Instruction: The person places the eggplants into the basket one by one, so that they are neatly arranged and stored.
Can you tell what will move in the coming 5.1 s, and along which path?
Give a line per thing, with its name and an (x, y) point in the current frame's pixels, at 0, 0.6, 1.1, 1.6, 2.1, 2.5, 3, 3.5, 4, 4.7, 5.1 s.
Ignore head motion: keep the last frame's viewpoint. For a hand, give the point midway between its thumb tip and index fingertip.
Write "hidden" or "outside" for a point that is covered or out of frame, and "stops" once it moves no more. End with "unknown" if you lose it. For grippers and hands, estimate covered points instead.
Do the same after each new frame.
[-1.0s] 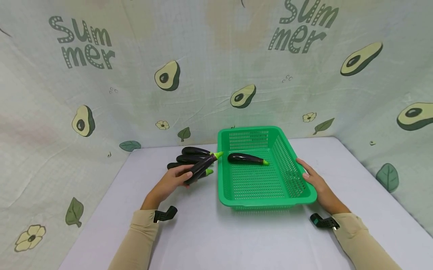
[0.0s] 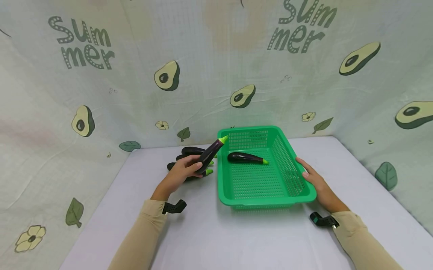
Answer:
dark purple eggplant: (209, 154) (225, 142) (236, 139) (240, 137) (245, 137) (248, 137) (250, 139) stops
left hand: (204, 162) (217, 150) (228, 145) (232, 143) (238, 141) (241, 140) stops

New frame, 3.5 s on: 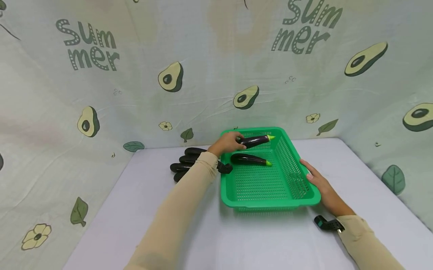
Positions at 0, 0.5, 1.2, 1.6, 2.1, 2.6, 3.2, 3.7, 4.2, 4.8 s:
left hand: (248, 143) (248, 142) (248, 144) (247, 144) (248, 145) (247, 145) (247, 140) (234, 139) (221, 143) (214, 152)

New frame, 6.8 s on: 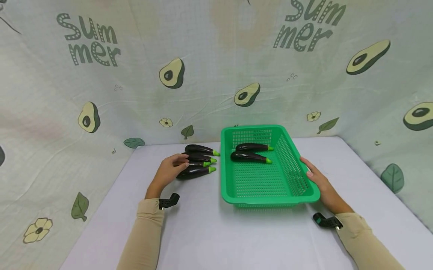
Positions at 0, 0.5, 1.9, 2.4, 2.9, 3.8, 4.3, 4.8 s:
left hand: (188, 161) (185, 165) (186, 174) (187, 176) (188, 177) (188, 176) (188, 174) (190, 170)

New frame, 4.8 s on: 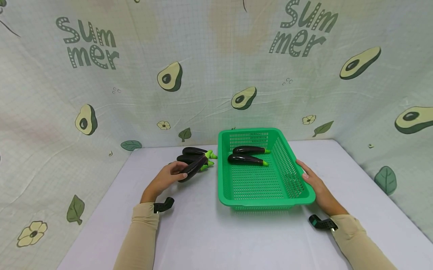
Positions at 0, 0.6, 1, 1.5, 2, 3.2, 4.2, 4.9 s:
dark purple eggplant: (194, 167) (194, 164) (192, 161) (196, 160) (198, 156) (217, 156) (239, 147) (247, 147)
dark purple eggplant: (186, 167) (186, 167) (186, 167) (186, 167) (186, 167) (186, 167) (186, 178) (184, 181)
dark purple eggplant: (193, 159) (193, 159) (193, 159) (193, 159) (193, 159) (193, 159) (191, 169) (191, 172)
left hand: (187, 172) (189, 170) (189, 168) (193, 168) (197, 165) (213, 164) (235, 151) (243, 151)

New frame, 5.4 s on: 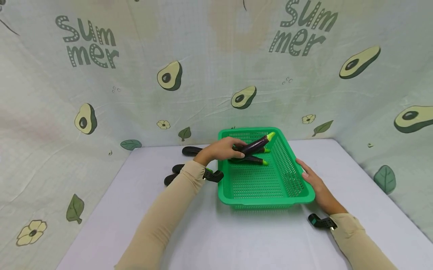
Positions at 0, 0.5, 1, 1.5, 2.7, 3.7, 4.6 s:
dark purple eggplant: (253, 147) (256, 153) (254, 159) (250, 163) stops
left hand: (248, 151) (251, 155) (250, 160) (248, 161) (246, 166) (244, 147) (227, 152)

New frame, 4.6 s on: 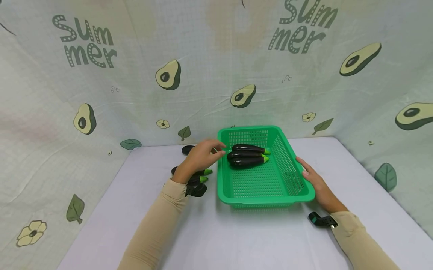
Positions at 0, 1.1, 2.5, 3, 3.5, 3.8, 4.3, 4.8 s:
left hand: (226, 151) (196, 165) (176, 178) (175, 181) (176, 184) (177, 185) (177, 183) (179, 180)

